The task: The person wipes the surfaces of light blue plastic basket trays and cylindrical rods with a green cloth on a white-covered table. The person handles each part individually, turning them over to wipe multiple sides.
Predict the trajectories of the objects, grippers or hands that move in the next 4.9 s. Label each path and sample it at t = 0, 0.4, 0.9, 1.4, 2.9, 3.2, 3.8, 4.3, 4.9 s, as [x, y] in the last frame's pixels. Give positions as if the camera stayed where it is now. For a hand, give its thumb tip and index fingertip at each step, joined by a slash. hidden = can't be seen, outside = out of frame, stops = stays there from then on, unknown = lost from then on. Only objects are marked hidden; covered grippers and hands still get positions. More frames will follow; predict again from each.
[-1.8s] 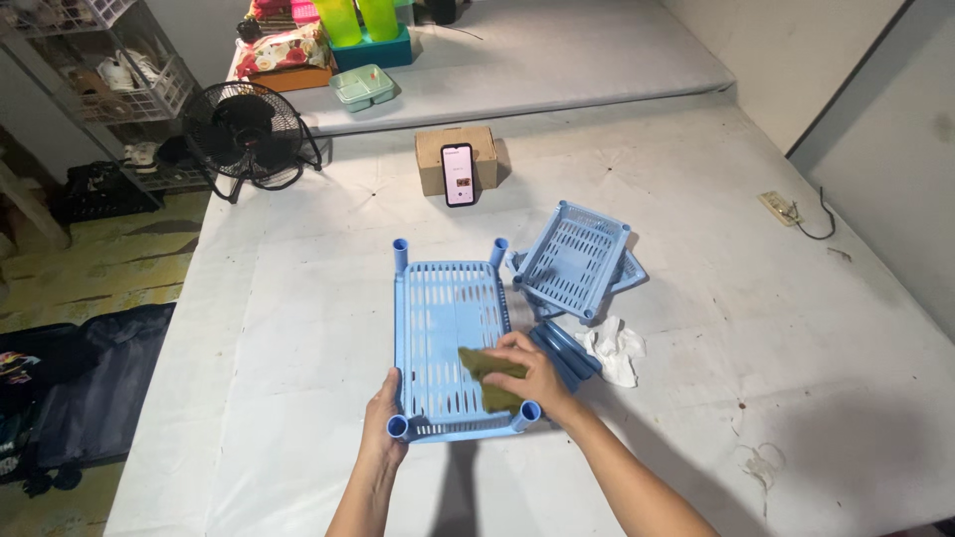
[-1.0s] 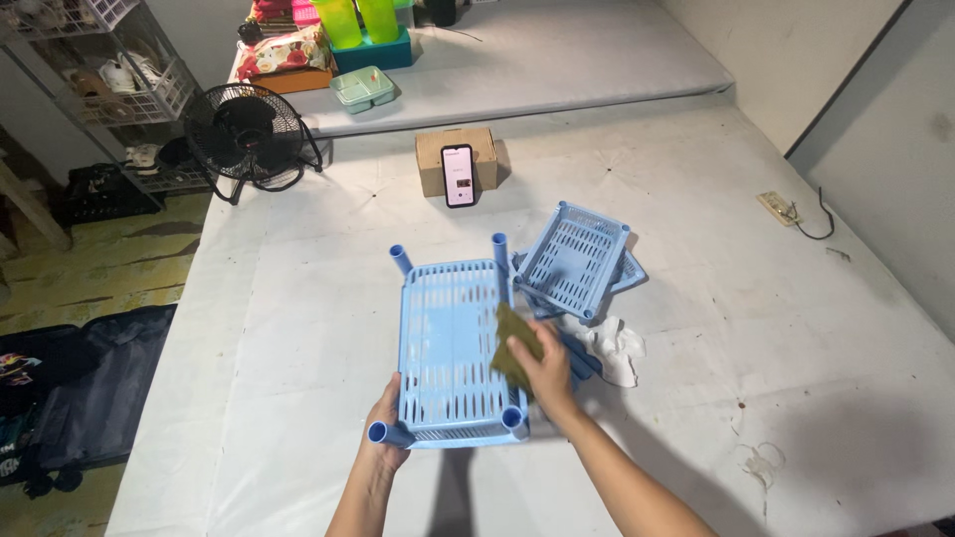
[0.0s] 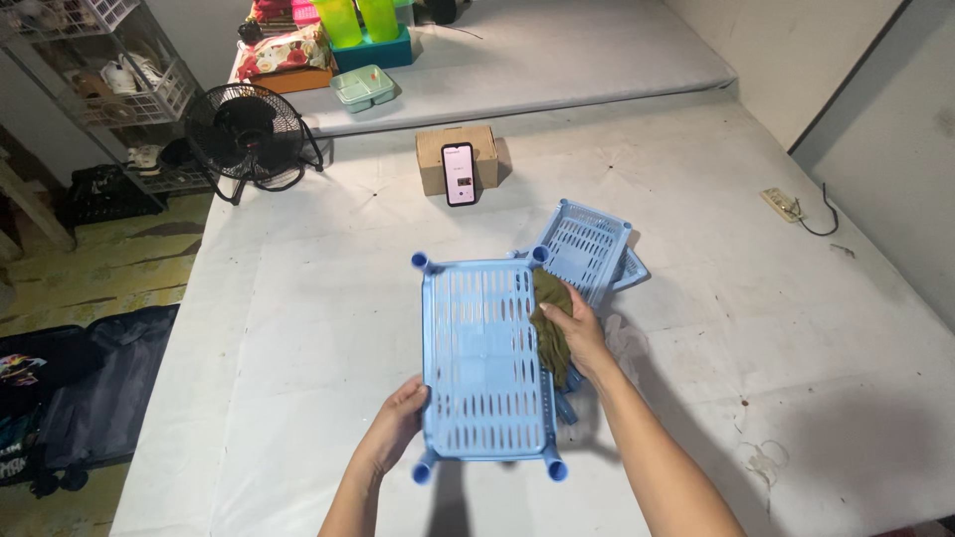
light blue basket tray with legs: [483, 362] [465, 389] [473, 377] [474, 373] [463, 384] [467, 380] stops
olive green cloth: [551, 322] [532, 356] [485, 355] [513, 326] [485, 349] [525, 329] [493, 342] [482, 358] [532, 323]
left hand: [427, 385]/[444, 375] [416, 349]/[419, 342] [461, 369]/[461, 356] [460, 382]/[463, 367] [472, 389]/[469, 385] [473, 398]/[466, 397] [469, 389]/[467, 383] [470, 393]/[468, 389] [475, 397]/[468, 389]
right hand: [544, 306]/[544, 279] [527, 340]/[522, 313] [477, 360]/[478, 333] [510, 325]/[512, 291] [476, 358]/[472, 331] [517, 314]/[522, 295] [484, 343]/[480, 316] [474, 361]/[470, 335] [528, 314]/[537, 299]

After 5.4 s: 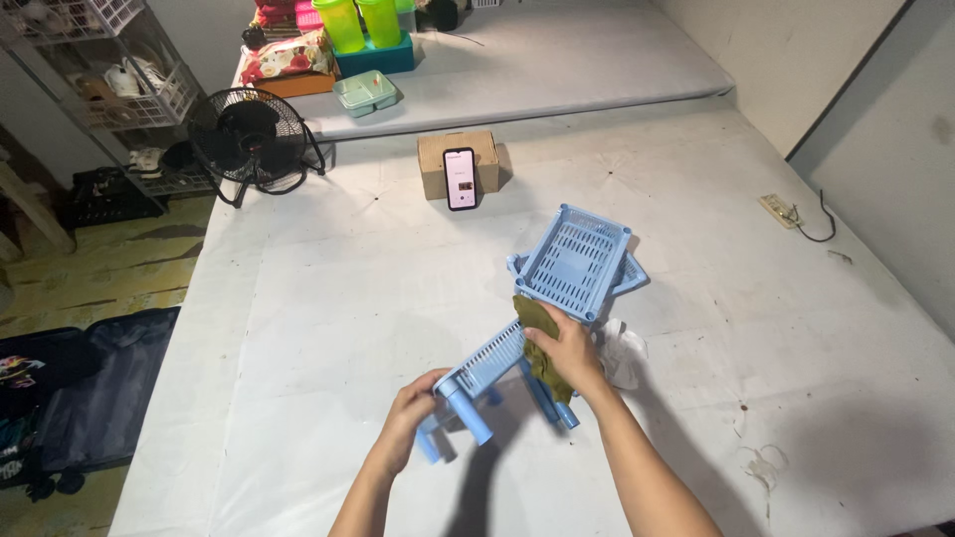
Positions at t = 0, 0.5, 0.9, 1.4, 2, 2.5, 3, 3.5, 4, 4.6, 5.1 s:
light blue basket tray with legs: [480, 374] [478, 409] [460, 368] [474, 373] [481, 369] [479, 375] [475, 373] [479, 375] [473, 381] [478, 376] [486, 376]
olive green cloth: [540, 343] [526, 360] [536, 348] [524, 344] [481, 371] [531, 356] [504, 359] [482, 372] [529, 346] [479, 370] [548, 326]
left hand: [442, 401]/[459, 377] [497, 380]/[486, 367] [448, 372]/[451, 361] [445, 386]/[444, 379] [455, 385]/[453, 381] [447, 386]/[447, 380] [441, 387]/[440, 382] [445, 388]/[445, 385] [430, 393]/[431, 387] [449, 393]/[448, 388] [445, 397]/[445, 390]
right hand: [527, 332]/[538, 300] [512, 336]/[513, 316] [520, 321]/[523, 301] [514, 330]/[517, 308] [475, 367]/[468, 337] [523, 342]/[522, 323] [497, 349]/[493, 326] [471, 361]/[468, 339] [522, 330]/[524, 311] [474, 377]/[468, 349] [547, 325]/[552, 302]

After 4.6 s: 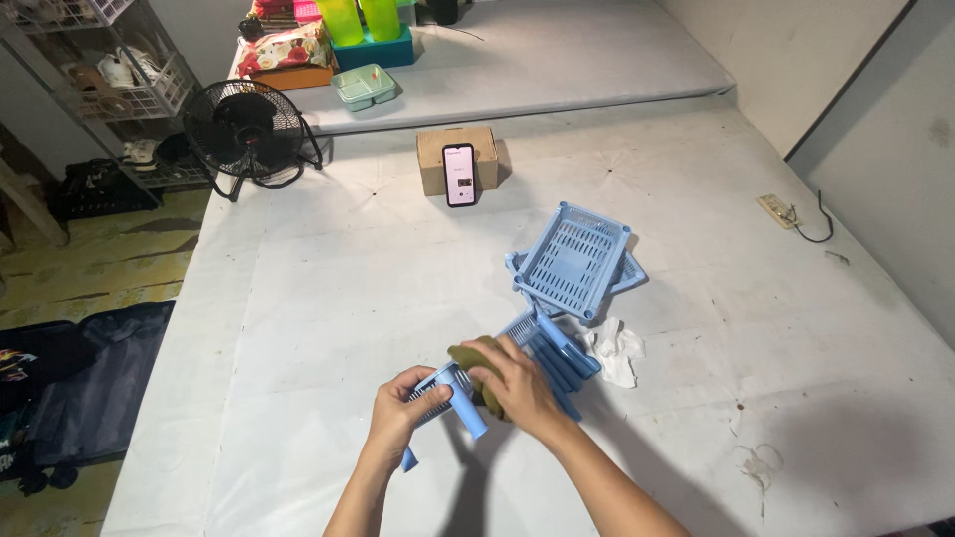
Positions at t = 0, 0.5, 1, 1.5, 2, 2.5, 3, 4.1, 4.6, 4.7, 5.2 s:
light blue basket tray with legs: [477, 373] [485, 373] [481, 373] [485, 400] [468, 368] [480, 385] [481, 381] [490, 366] [484, 368] [498, 372] [452, 345]
olive green cloth: [479, 367] [548, 324] [568, 332] [549, 336] [547, 355] [494, 342] [462, 351] [492, 356] [467, 367] [466, 357] [507, 373]
left hand: [448, 389]/[448, 385] [444, 394]/[445, 387] [419, 390]/[426, 385] [472, 415]/[474, 396] [468, 375]/[470, 363] [446, 384]/[456, 373] [439, 367]/[448, 374] [398, 350]/[431, 349] [386, 359]/[417, 352] [400, 361]/[425, 357] [349, 349]/[379, 336]
right hand: [474, 374]/[468, 346] [547, 323]/[553, 301] [554, 316]/[563, 294] [547, 308]/[550, 298] [544, 315]/[535, 308] [491, 343]/[497, 323] [462, 364]/[460, 337] [492, 343]/[499, 325] [466, 367]/[479, 345] [460, 357]/[474, 334] [506, 362]/[522, 344]

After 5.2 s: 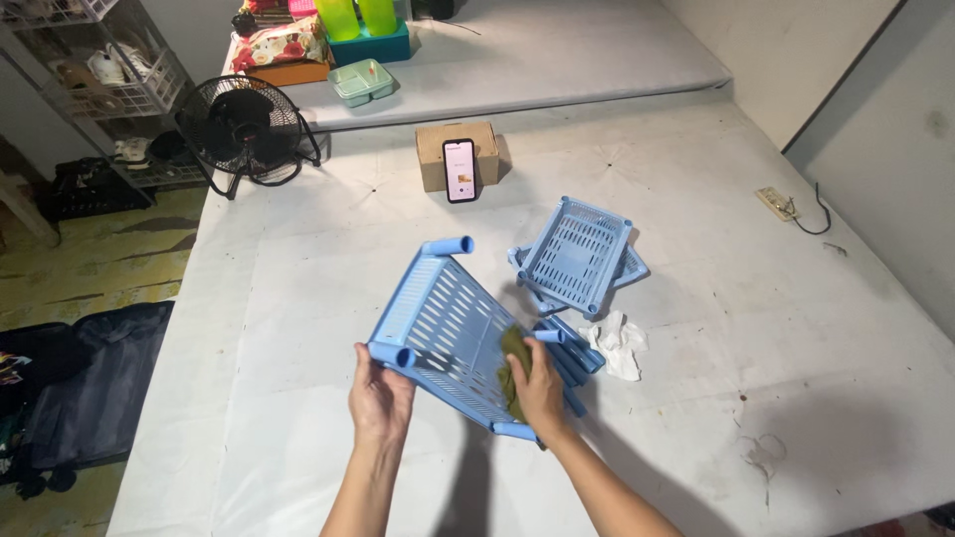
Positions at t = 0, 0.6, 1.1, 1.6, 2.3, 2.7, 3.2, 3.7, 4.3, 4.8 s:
light blue basket tray with legs: [458, 340] [491, 356] [497, 352] [469, 343] [490, 356] [477, 341] [489, 370] [482, 363] [479, 370] [472, 373]
olive green cloth: [513, 367] [517, 337] [494, 351] [529, 364] [520, 338] [507, 361] [526, 333] [494, 365] [512, 340] [507, 345]
left hand: [355, 345]/[385, 332] [392, 348]/[423, 340] [401, 347]/[428, 340] [372, 343]/[403, 334] [397, 348]/[424, 340] [386, 347]/[416, 334] [413, 356]/[443, 348] [443, 360]/[455, 366] [447, 364]/[460, 379] [453, 365]/[464, 374]
right hand: [512, 356]/[527, 338] [518, 322]/[530, 304] [490, 358]/[499, 334] [530, 345]/[542, 328] [518, 329]/[527, 309] [503, 360]/[510, 338] [529, 322]/[536, 302] [489, 379]/[489, 346] [510, 340]/[511, 312] [516, 348]/[507, 317]

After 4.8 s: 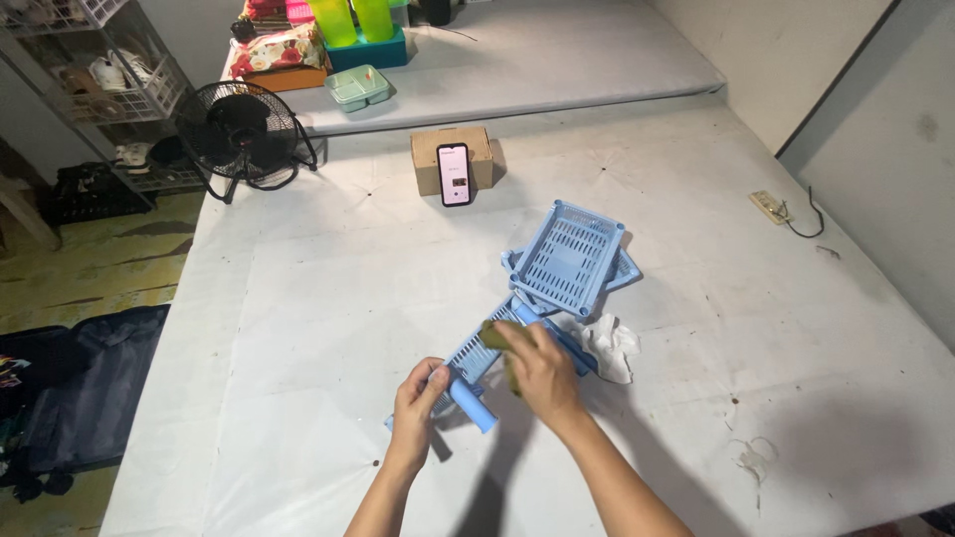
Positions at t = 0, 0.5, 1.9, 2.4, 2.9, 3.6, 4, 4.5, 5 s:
light blue basket tray with legs: [464, 376] [460, 386] [478, 371] [502, 361] [503, 353] [515, 357] [500, 369] [494, 362] [481, 375]
olive green cloth: [500, 348] [489, 347] [534, 336] [560, 345] [555, 359] [510, 364] [559, 332] [495, 377] [524, 361]
left hand: [445, 368]/[457, 377] [468, 381]/[472, 377] [465, 381]/[470, 375] [483, 382]/[477, 386] [477, 380]/[471, 347] [480, 375]/[475, 376] [451, 393]/[446, 388] [447, 388]/[443, 383] [442, 392]/[437, 386]
right hand: [508, 351]/[499, 320] [501, 354]/[474, 327] [540, 320]/[541, 292] [552, 306]/[549, 296] [548, 320]/[540, 300] [512, 358]/[497, 330] [558, 297]/[555, 283] [482, 362]/[478, 336] [514, 323]/[517, 314]

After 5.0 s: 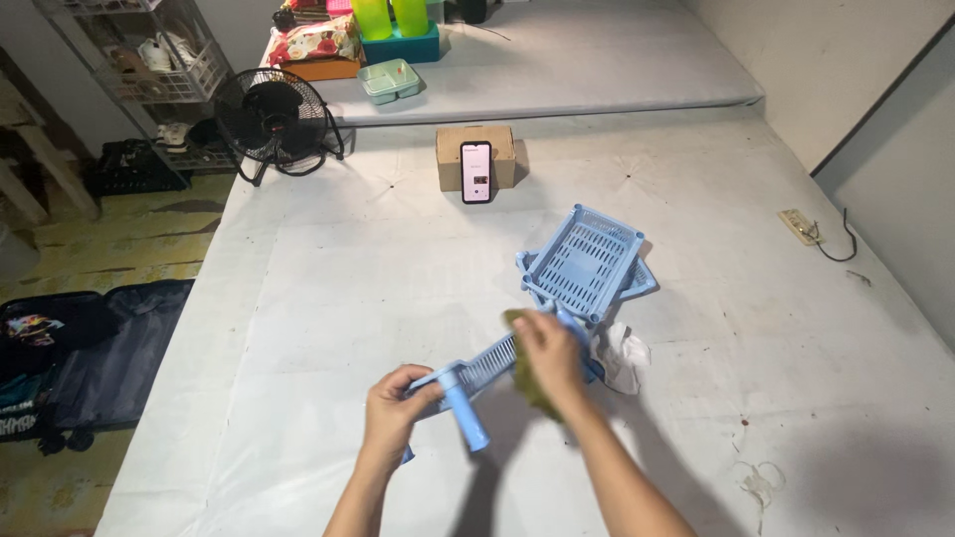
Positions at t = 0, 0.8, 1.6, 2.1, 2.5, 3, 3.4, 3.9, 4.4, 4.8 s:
light blue basket tray with legs: [482, 371] [488, 366] [475, 344] [442, 348] [462, 371] [465, 378] [458, 380] [434, 349] [444, 329] [467, 370]
olive green cloth: [527, 362] [550, 333] [583, 371] [539, 383] [557, 368] [540, 370] [529, 382] [539, 370] [556, 382] [580, 381]
left hand: [442, 385]/[438, 379] [430, 381]/[429, 376] [381, 362]/[389, 335] [490, 358]/[491, 326] [471, 365]/[476, 341] [469, 375]/[473, 361] [471, 376]/[475, 364] [484, 395]/[482, 378] [495, 423]/[511, 397] [402, 360]/[369, 327]
right hand: [520, 324]/[524, 315] [552, 317]/[560, 298] [571, 341]/[566, 307] [534, 354]/[521, 315] [556, 323]/[568, 295] [535, 326]/[528, 313] [518, 329]/[513, 322] [541, 311]/[550, 309] [537, 336]/[541, 319] [544, 345]/[547, 328]

